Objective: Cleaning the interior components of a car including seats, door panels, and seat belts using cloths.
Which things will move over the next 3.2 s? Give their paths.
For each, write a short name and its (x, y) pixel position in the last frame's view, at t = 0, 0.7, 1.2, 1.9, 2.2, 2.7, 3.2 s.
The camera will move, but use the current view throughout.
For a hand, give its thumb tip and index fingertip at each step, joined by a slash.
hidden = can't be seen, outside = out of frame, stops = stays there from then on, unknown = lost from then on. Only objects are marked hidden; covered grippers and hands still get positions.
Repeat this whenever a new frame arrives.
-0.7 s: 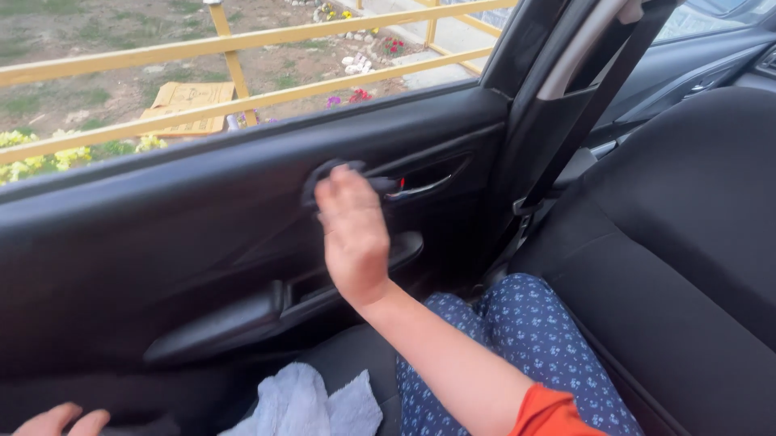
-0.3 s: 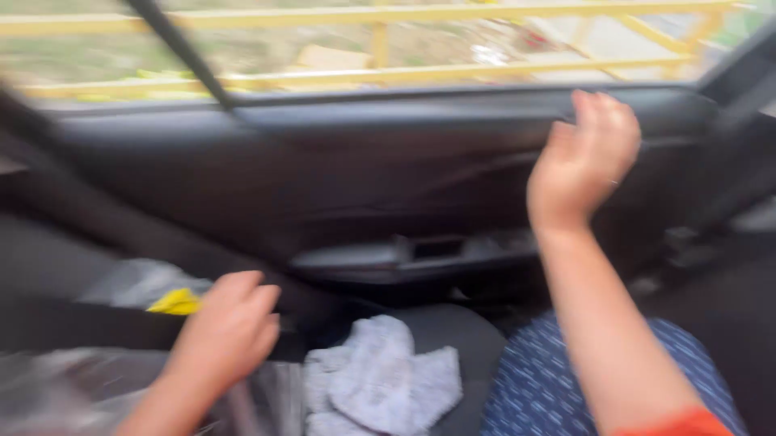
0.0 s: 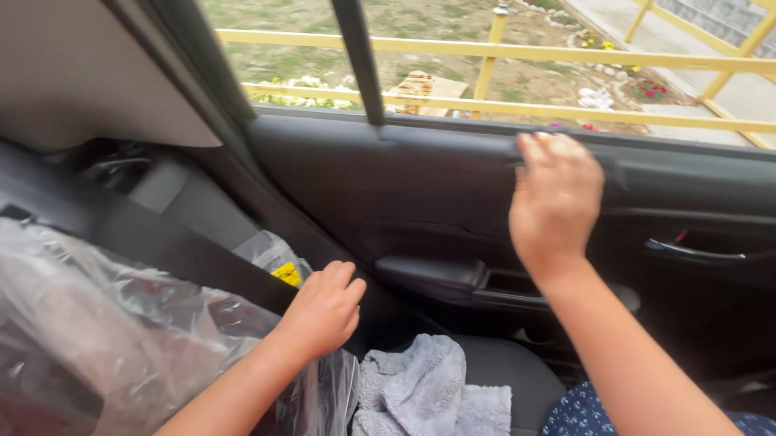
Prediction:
small dark cloth: (560, 155) (311, 125) (520, 213) (448, 253) (492, 272) (547, 272) (649, 310)
left hand: (355, 308)/(354, 294) (353, 313)/(354, 298) (345, 312)/(348, 299) (348, 316)/(350, 302) (350, 316)/(350, 303) (343, 315)/(340, 296) (342, 315)/(338, 298)
right hand: (523, 173)/(525, 143) (295, 155)/(276, 130) (499, 237)/(473, 219) (458, 271)/(444, 256) (501, 280)/(489, 264) (555, 289)/(543, 272) (653, 308)/(650, 295)

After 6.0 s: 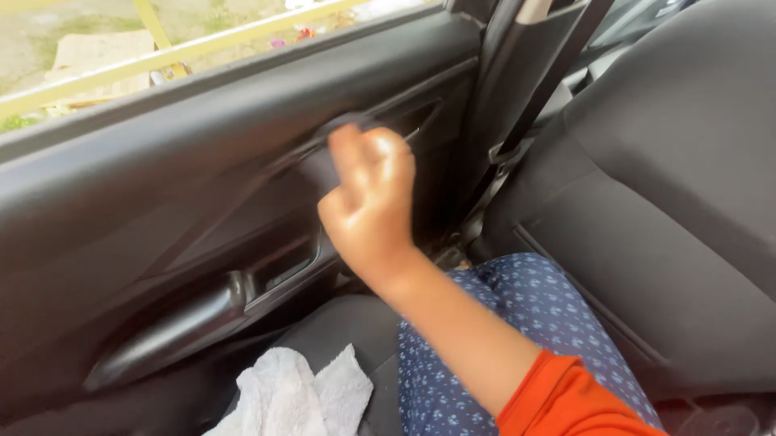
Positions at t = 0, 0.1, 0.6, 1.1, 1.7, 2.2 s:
small dark cloth: (339, 151) (237, 260) (325, 240) (355, 214) (319, 236) (241, 279)
right hand: (343, 187)/(342, 133) (259, 280)/(234, 239) (332, 259)/(322, 226) (350, 244)/(333, 227) (333, 258)/(313, 238) (273, 292)/(244, 271)

